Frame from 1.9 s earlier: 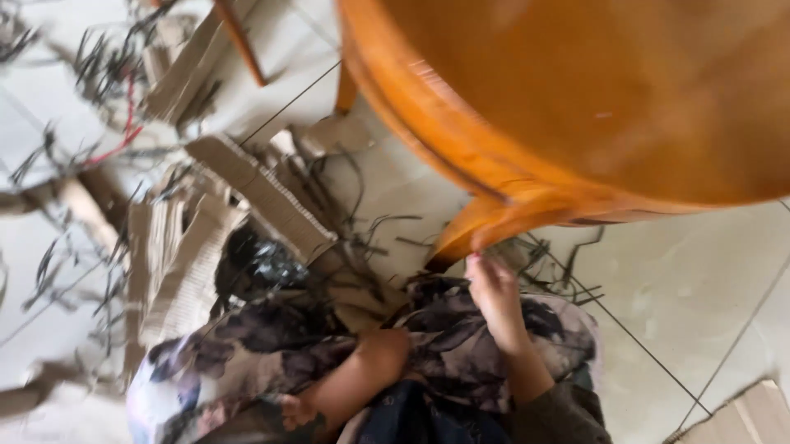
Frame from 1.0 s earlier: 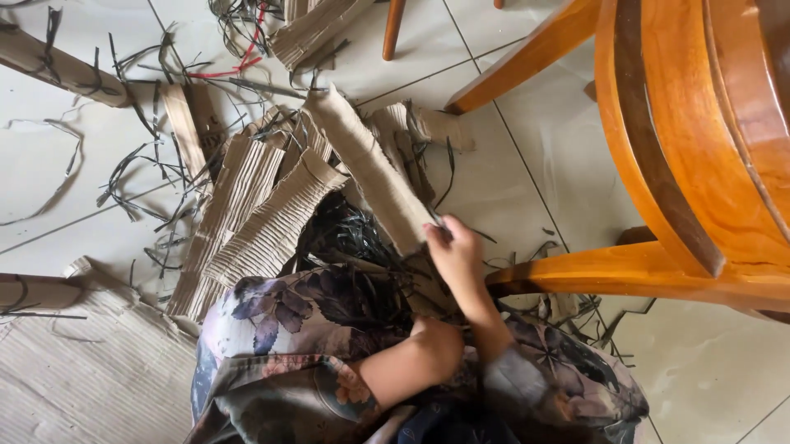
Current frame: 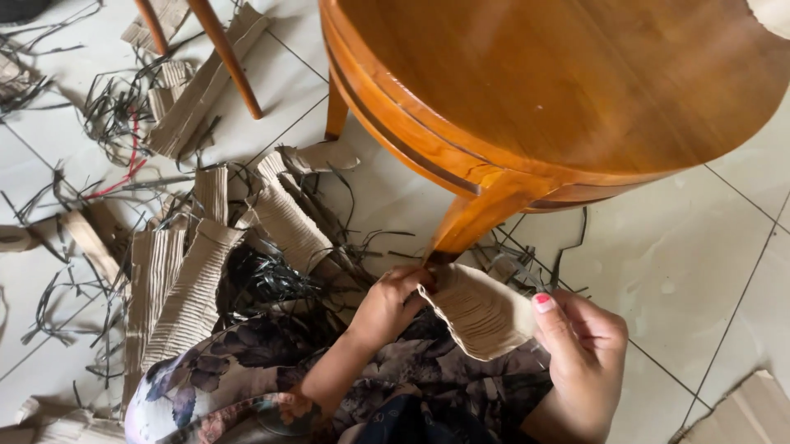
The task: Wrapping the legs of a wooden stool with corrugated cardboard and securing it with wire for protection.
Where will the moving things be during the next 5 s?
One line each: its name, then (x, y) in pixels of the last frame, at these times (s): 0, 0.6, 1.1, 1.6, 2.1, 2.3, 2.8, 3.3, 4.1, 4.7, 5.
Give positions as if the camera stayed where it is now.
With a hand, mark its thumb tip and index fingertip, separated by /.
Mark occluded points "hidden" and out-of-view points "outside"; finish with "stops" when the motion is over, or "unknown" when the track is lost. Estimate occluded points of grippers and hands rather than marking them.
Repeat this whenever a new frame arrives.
corrugated cardboard strip: (479, 311) (487, 284) (475, 258) (463, 240) (465, 231) (463, 230) (453, 235) (474, 231) (451, 231) (436, 240) (439, 233)
dark plastic tie: hidden hidden (523, 259) (484, 248) (495, 249) (492, 255) hidden hidden (477, 244) (468, 247) (463, 249)
left hand: (421, 302)/(429, 280) (435, 309)/(441, 289) (440, 281)/(438, 268) (435, 265)/(413, 256) (451, 264)/(462, 244) (446, 265)/(463, 242) (453, 245)/(477, 238) (451, 239)/(466, 235) (449, 245)/(425, 238) (454, 261)/(434, 215) (455, 247)/(420, 223)
right hand: (540, 305)/(529, 315) (508, 324)/(523, 322) (498, 285)/(507, 239) (481, 242)/(512, 225) (514, 233)/(506, 223) (530, 230)/(518, 222) (478, 223)/(469, 216) (506, 276)/(522, 250) (486, 239)/(487, 241) (479, 256)/(471, 260) (479, 248)/(495, 219)

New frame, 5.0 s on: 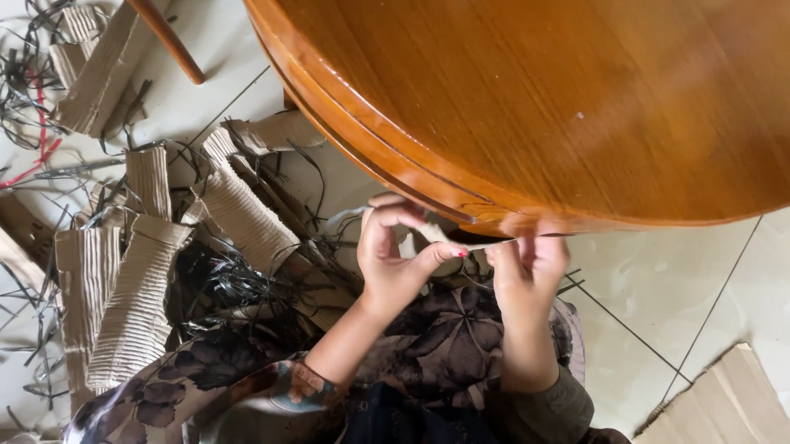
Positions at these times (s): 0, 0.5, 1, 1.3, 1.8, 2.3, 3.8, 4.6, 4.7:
corrugated cardboard strip: (447, 239) (474, 243) (484, 245) (493, 242) stops
dark plastic tie: (475, 248) (429, 290) (506, 328) (528, 325) (539, 286) (526, 281) (518, 290) (512, 264) (512, 265)
left hand: (466, 250)/(422, 224) (492, 279)/(507, 258) (498, 282)/(501, 277) (497, 287)/(512, 271) (497, 292)/(513, 297) (492, 280)/(508, 295) (493, 273)/(487, 276) (504, 289)/(507, 305) (498, 283)/(499, 295)
right hand: (491, 240)/(511, 206) (511, 284)/(511, 284) (487, 312)/(530, 274) (503, 312)/(504, 307) (514, 277)/(526, 271) (517, 293)/(513, 279) (537, 311)/(538, 312) (543, 219)/(530, 229) (541, 219)/(532, 230)

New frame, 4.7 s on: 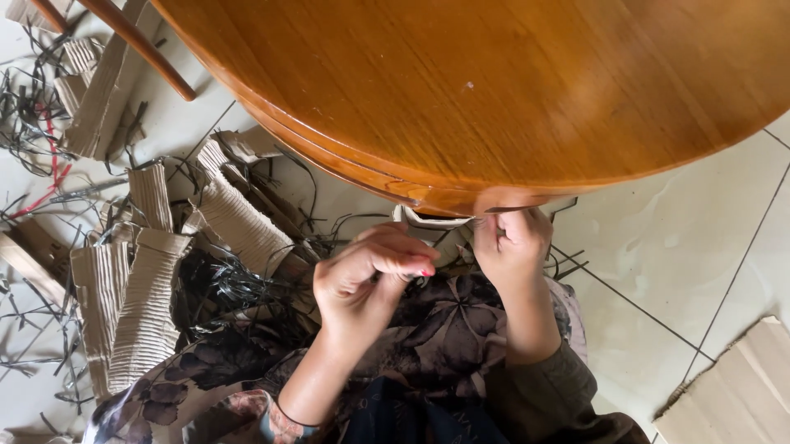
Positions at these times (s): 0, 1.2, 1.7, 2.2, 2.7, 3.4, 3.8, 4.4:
dark plastic tie: (457, 242) (433, 220) (456, 215) (474, 215) (476, 221) (473, 205) (468, 210) (484, 203)
left hand: (427, 255)/(430, 266) (430, 229)/(415, 226) (463, 223)/(460, 218) (467, 221)/(476, 221) (471, 225)/(477, 219) (463, 231)/(444, 210) (454, 231)/(442, 253) (464, 235)/(449, 267)
right hand: (493, 197)/(487, 209) (462, 215)/(475, 216) (474, 212)/(488, 206) (499, 206)/(502, 214) (488, 233)/(495, 220) (479, 220)/(474, 225) (476, 217)/(473, 221) (477, 214)/(474, 223)

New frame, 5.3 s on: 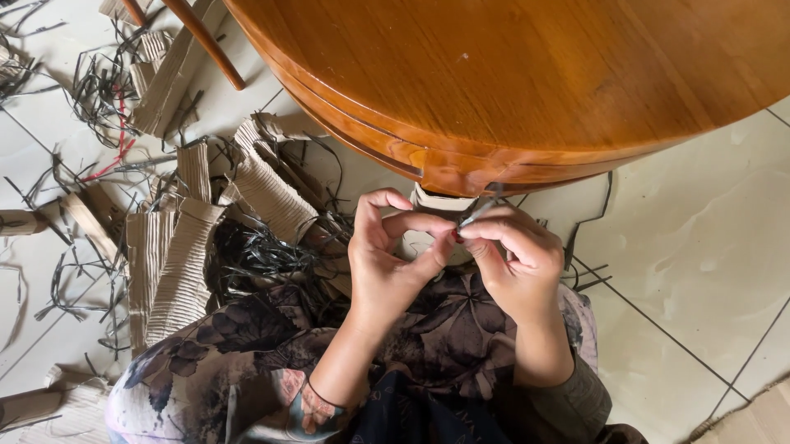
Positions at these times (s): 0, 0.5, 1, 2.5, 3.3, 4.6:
dark plastic tie: hidden hidden hidden (488, 200) (433, 227) (429, 231)
left hand: (455, 234)/(408, 210) (427, 230)/(397, 239) (383, 288)/(388, 279) (380, 230)/(383, 209) (406, 258)/(399, 249) (423, 218)/(422, 210)
right hand: (461, 226)/(459, 231) (480, 204)/(487, 206) (465, 267)/(468, 255) (529, 197)/(523, 191) (467, 212)/(470, 215) (437, 236)/(431, 234)

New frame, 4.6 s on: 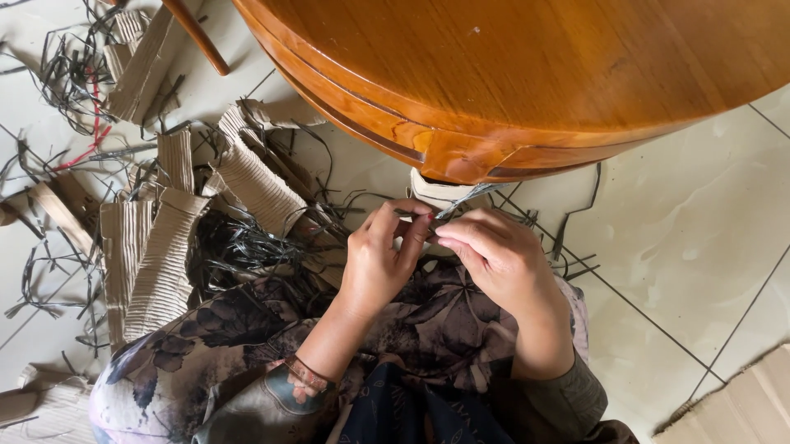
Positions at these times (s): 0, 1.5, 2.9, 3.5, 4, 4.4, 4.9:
dark plastic tie: (432, 229) (428, 227) (485, 228) (474, 230) (475, 230) (493, 231) (469, 232)
left hand: (426, 216)/(425, 207) (411, 234)/(424, 241) (472, 247)/(474, 248) (462, 240)/(464, 224) (460, 231)/(468, 230) (454, 229)/(464, 230) (442, 225)/(449, 231)
right hand: (441, 234)/(435, 232) (457, 239)/(452, 241) (479, 189)/(485, 201) (484, 218)/(495, 221) (475, 229)/(494, 217) (469, 219)/(476, 217) (460, 227)/(462, 231)

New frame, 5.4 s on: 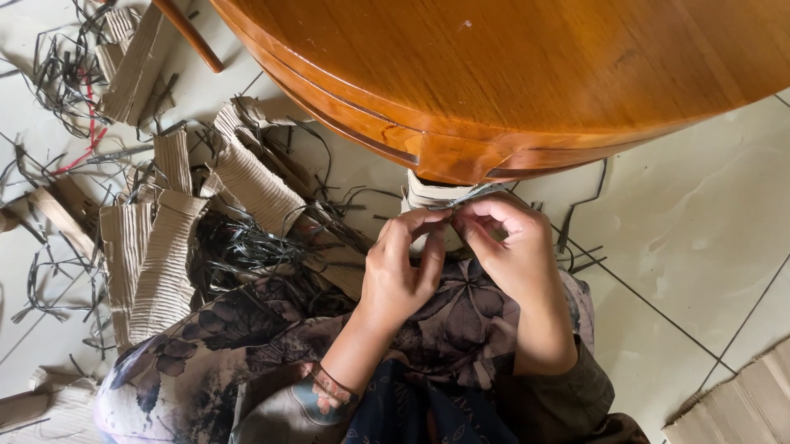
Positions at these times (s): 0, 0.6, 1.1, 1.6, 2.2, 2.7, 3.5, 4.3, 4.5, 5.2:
dark plastic tie: (453, 216) (454, 215) (448, 228) (447, 219) (439, 224) (439, 220) (417, 221) stops
left hand: (437, 229)/(440, 216) (432, 238)/(434, 212) (450, 244)/(431, 219) (441, 228)/(384, 185) (432, 227)/(383, 184) (389, 232)/(375, 194) (328, 298)/(322, 271) (315, 261)/(307, 242) (334, 287)/(346, 290) (337, 286)/(345, 297)
right hand: (457, 217)/(456, 217) (462, 218)/(457, 215) (451, 225)/(453, 223) (460, 217)/(446, 221) (448, 221)/(440, 223) (477, 207)/(480, 207) (400, 300)/(404, 297) (366, 277)/(367, 277) (346, 285)/(329, 253) (471, 258)/(475, 256)

